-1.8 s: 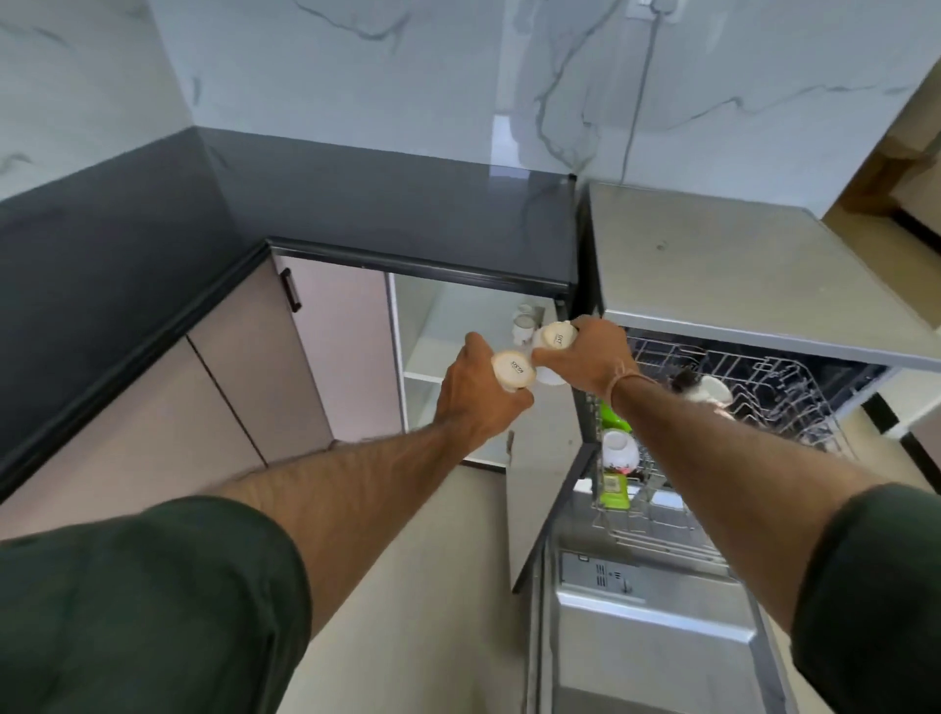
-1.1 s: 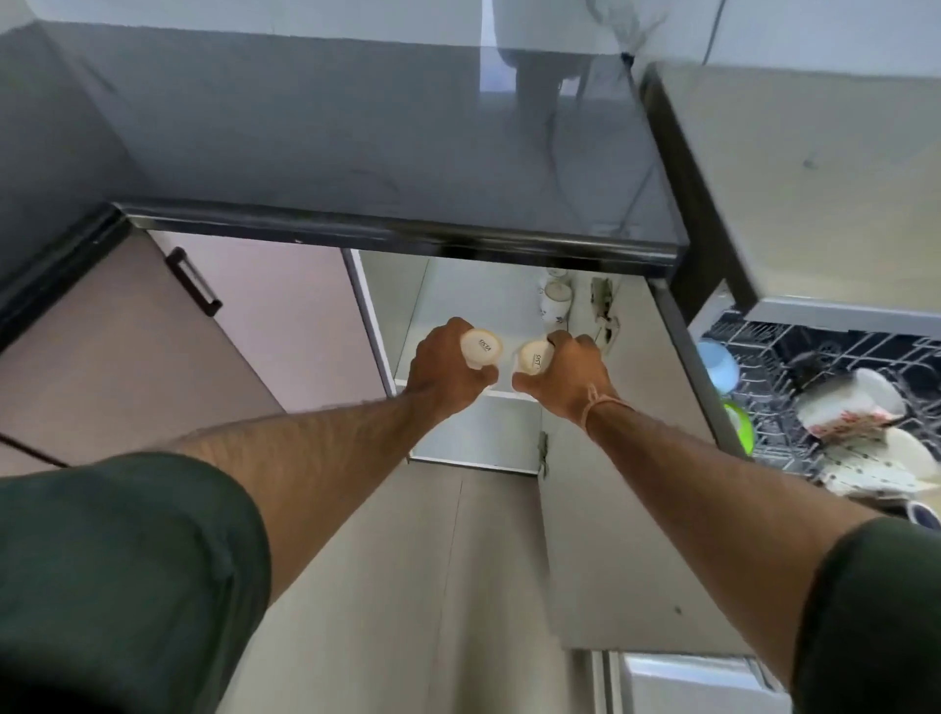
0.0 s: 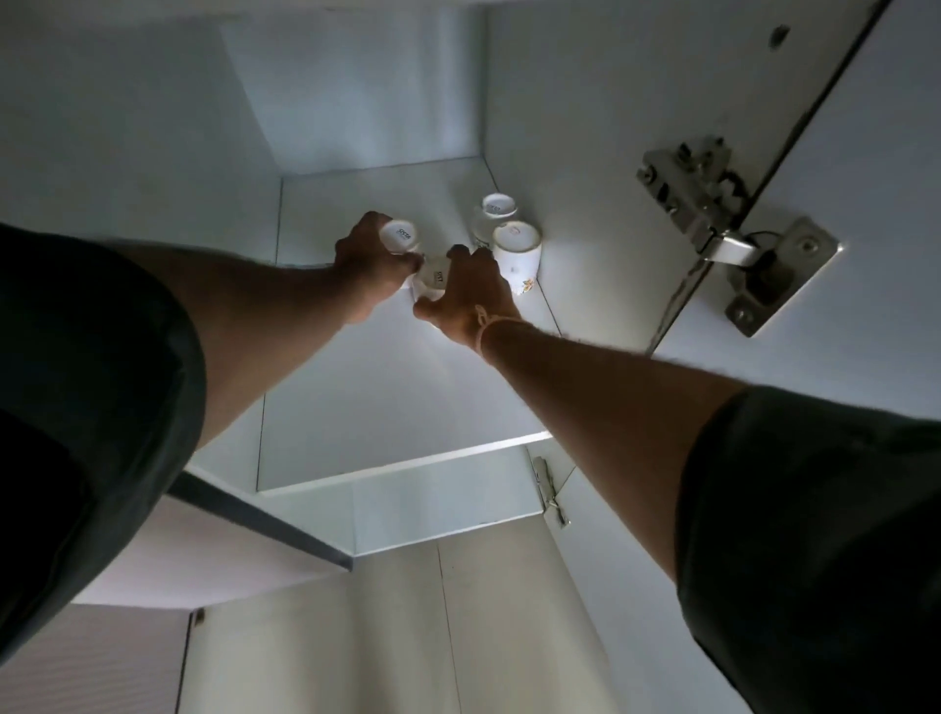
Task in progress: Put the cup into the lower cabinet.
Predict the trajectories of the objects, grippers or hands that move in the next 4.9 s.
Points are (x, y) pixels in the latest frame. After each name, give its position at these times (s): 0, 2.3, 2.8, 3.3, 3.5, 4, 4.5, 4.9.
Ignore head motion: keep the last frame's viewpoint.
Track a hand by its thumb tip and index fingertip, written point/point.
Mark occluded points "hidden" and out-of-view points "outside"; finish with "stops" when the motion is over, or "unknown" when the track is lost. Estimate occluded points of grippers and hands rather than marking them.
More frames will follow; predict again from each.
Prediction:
small white teacup: (398, 240) (474, 156) stops
small white teacup: (432, 278) (482, 184) stops

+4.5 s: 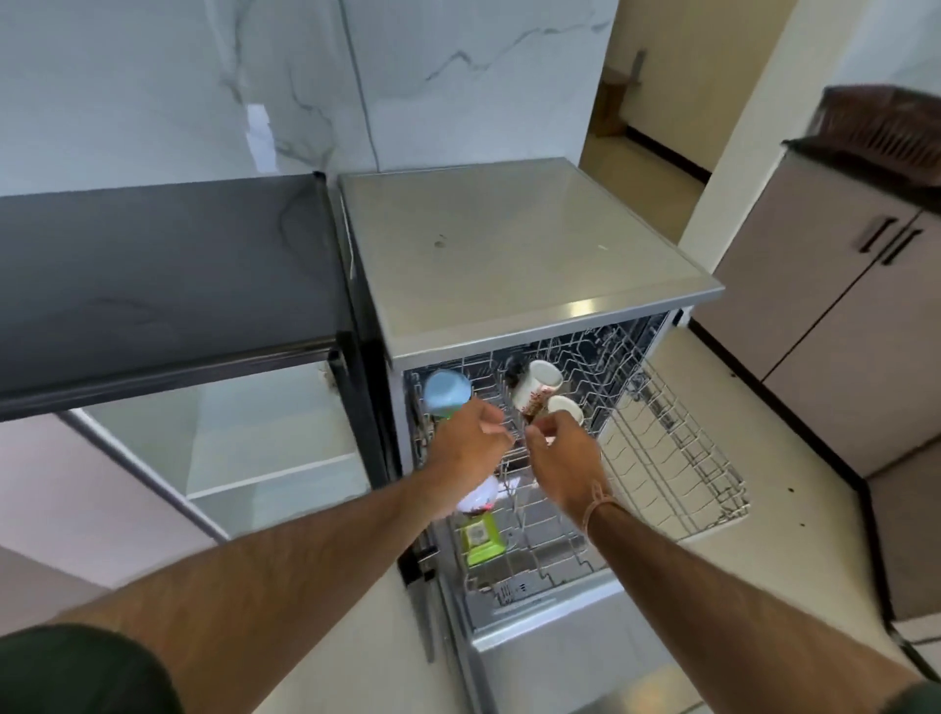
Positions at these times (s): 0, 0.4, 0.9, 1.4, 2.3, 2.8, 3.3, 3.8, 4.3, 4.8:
navy blue mug: (567, 463) (567, 463) (579, 458) (578, 450) (293, 466) (184, 492) (232, 459) (253, 438) (277, 414) (297, 378)
cream mug with black dot pattern: (562, 414) (562, 414) (554, 416) (572, 401) (368, 390) (253, 450) (280, 426) (281, 396) (281, 376) (281, 351)
left hand: (503, 442)/(504, 423) (574, 464)/(559, 442) (593, 473)/(563, 444) (596, 469)/(563, 437) (337, 500)/(256, 450) (210, 508)/(156, 487) (247, 473)/(218, 459) (265, 449)/(240, 434) (285, 423)/(262, 410) (301, 391)/(280, 375)
right hand: (531, 426)/(533, 428) (576, 418)/(587, 409) (545, 426)/(574, 404) (556, 413)/(588, 385) (306, 412)/(389, 346) (205, 473)/(264, 409) (255, 445)/(288, 401) (260, 412)/(285, 377) (266, 393)/(284, 360) (295, 359)/(286, 343)

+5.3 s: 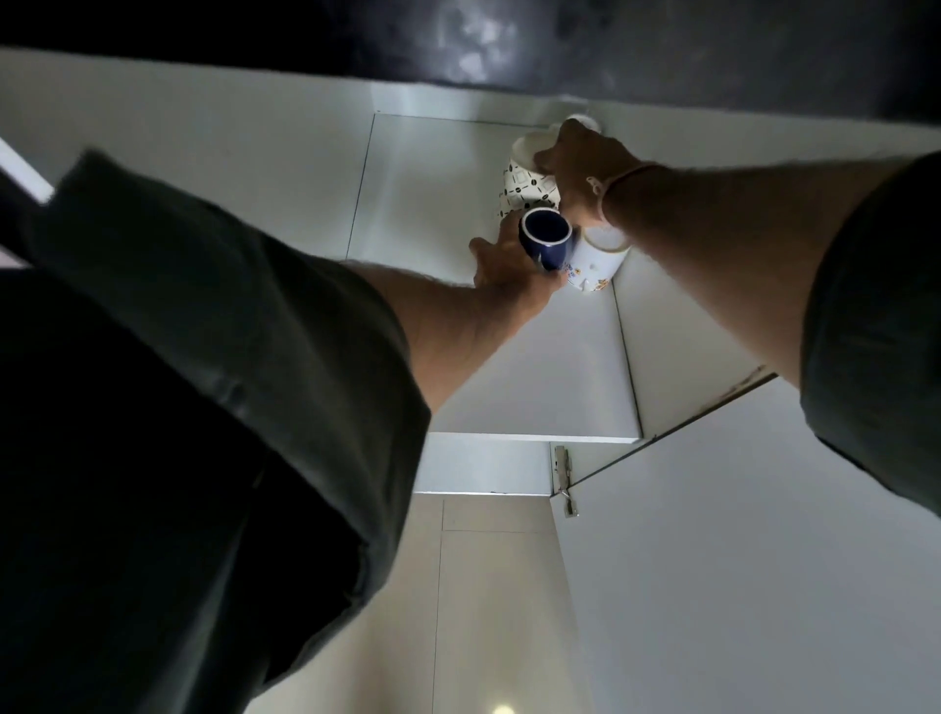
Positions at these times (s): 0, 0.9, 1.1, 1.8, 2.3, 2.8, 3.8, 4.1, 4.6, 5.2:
white mug with red flowers: outside outside outside outside outside outside outside hidden hidden (573, 619)
left hand: (569, 272)/(523, 219) (520, 448)/(449, 341) (546, 568)/(450, 404) unknown
right hand: (580, 189)/(572, 148) (524, 312)/(540, 266) (564, 374)/(579, 300) unknown

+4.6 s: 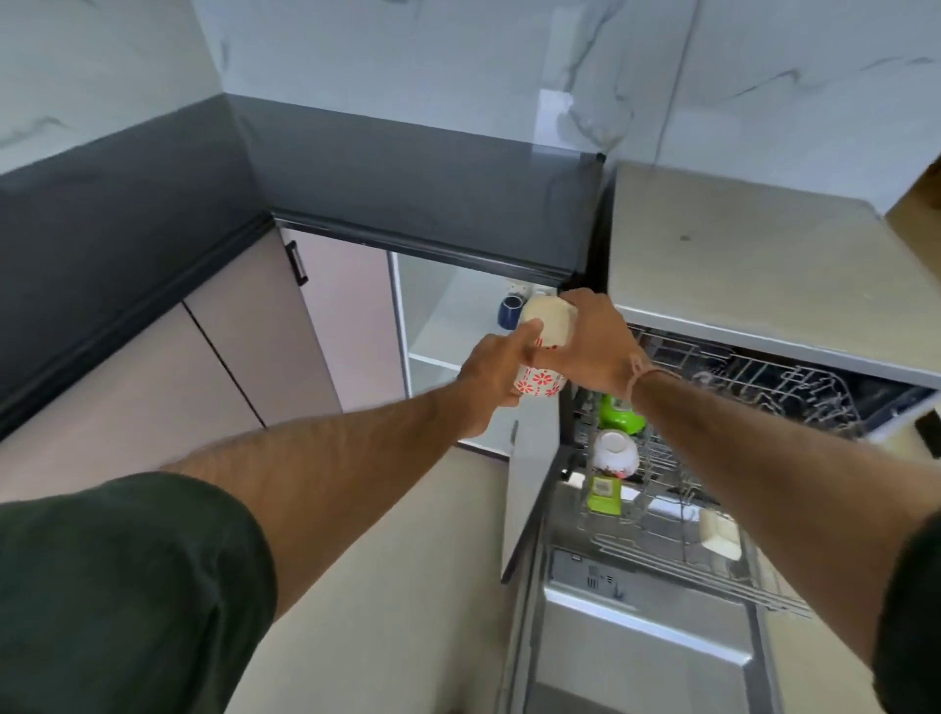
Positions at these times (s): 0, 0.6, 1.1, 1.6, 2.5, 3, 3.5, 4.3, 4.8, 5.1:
white mug with red flowers: (544, 346) (456, 358) (458, 338) (465, 310) (491, 276) (516, 268) (517, 267) hidden hidden hidden
pink lower cabinet door: (535, 456) (535, 456) (535, 456) (535, 456) (535, 456) (535, 456) (535, 456) (535, 456) (536, 429) (484, 390)
left hand: (539, 322)/(533, 343) (449, 350)/(447, 361) (454, 331)/(451, 338) (459, 303)/(459, 312) (490, 266)/(487, 274) (513, 267)/(515, 277) (477, 273)/(476, 287) (500, 439)/(499, 457) (516, 468)/(518, 469) (414, 408)/(418, 411)
right hand: (518, 357)/(553, 302) (444, 368)/(459, 327) (447, 348)/(463, 317) (461, 313)/(479, 294) (457, 313)/(471, 295) unknown

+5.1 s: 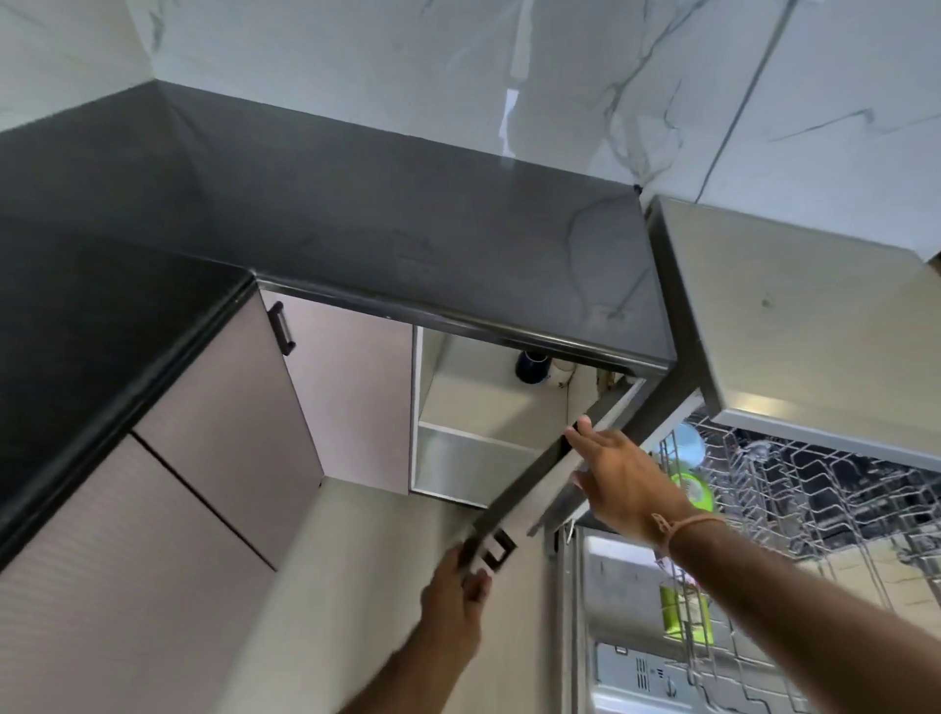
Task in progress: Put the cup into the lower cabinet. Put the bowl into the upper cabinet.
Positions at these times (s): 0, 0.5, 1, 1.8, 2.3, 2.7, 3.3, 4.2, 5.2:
pink lower cabinet door: (541, 493) (503, 438) (512, 418) (503, 422) stops
left hand: (472, 544)/(476, 547) (402, 399)/(407, 404) (403, 361)/(411, 383) (419, 331)/(428, 349) (203, 150)/(215, 163) unknown
right hand: (571, 474)/(563, 421) (509, 417)/(514, 359) (472, 422)/(497, 357) (483, 379)/(500, 327) (315, 172)/(326, 71) unknown

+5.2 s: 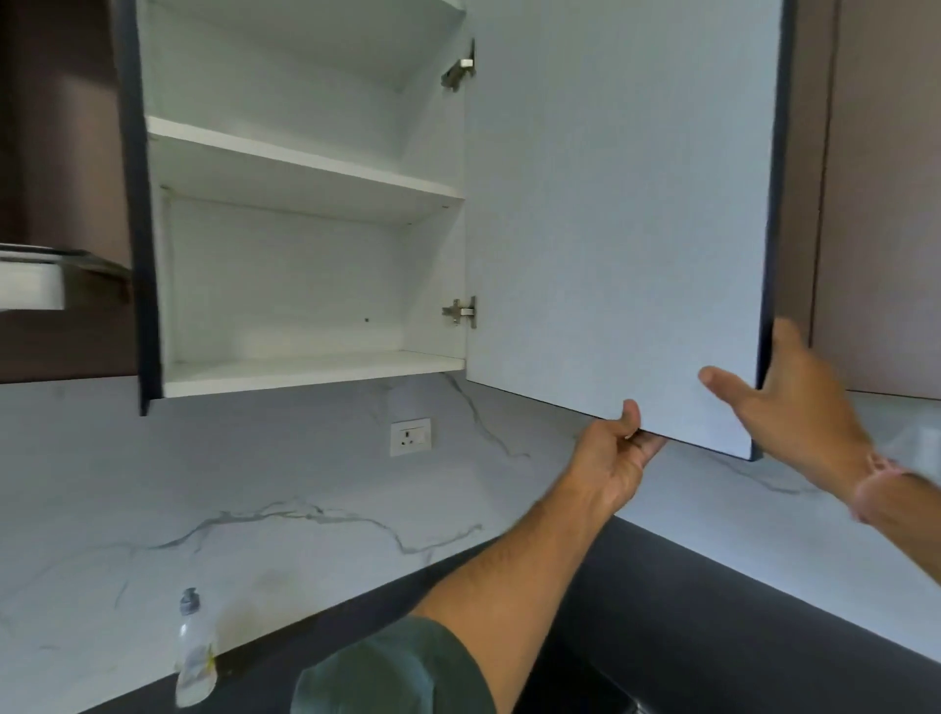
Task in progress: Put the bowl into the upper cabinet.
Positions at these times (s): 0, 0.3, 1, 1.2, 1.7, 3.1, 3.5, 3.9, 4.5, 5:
taupe upper cabinet door: (617, 206) (627, 234) (616, 344) outside stops
left hand: (637, 413)/(644, 405) (690, 404)/(682, 386) (692, 399)/(692, 392) (690, 401)/(702, 414) outside unknown
right hand: (705, 370)/(738, 335) (750, 359)/(775, 343) (763, 369)/(776, 356) (818, 408)/(839, 418) outside unknown

